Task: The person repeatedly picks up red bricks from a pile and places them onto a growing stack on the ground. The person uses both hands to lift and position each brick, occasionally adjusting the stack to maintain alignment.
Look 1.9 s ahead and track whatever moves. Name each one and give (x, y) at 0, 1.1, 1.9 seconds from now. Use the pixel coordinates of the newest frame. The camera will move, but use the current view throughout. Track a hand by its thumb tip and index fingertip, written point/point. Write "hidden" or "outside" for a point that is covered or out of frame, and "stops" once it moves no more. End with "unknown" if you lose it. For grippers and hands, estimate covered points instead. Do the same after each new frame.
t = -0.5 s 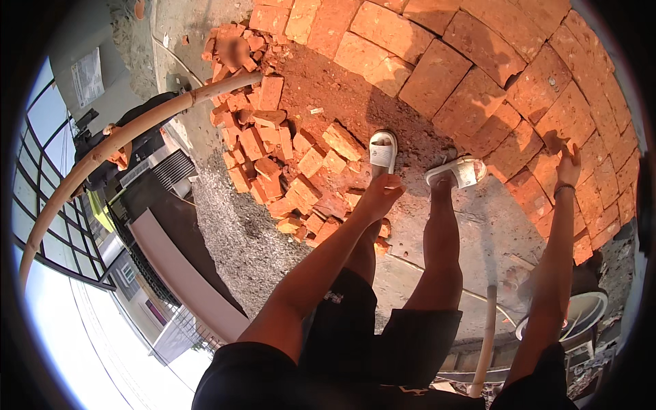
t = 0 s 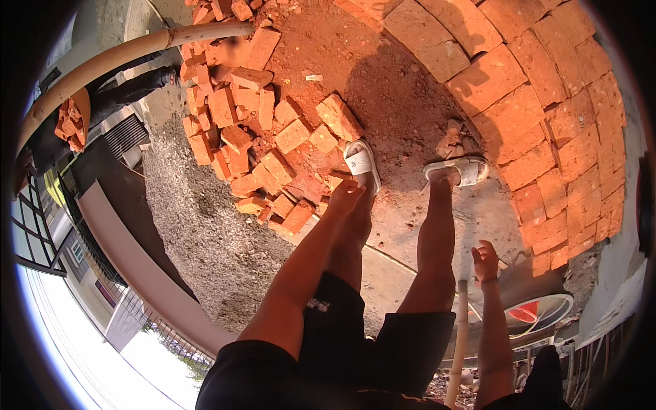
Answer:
left hand: (363, 191)/(356, 187) (353, 200)/(352, 200) (358, 166)/(355, 164)
right hand: (473, 249)/(479, 241) (385, 222)/(387, 209) (477, 167)/(479, 161)

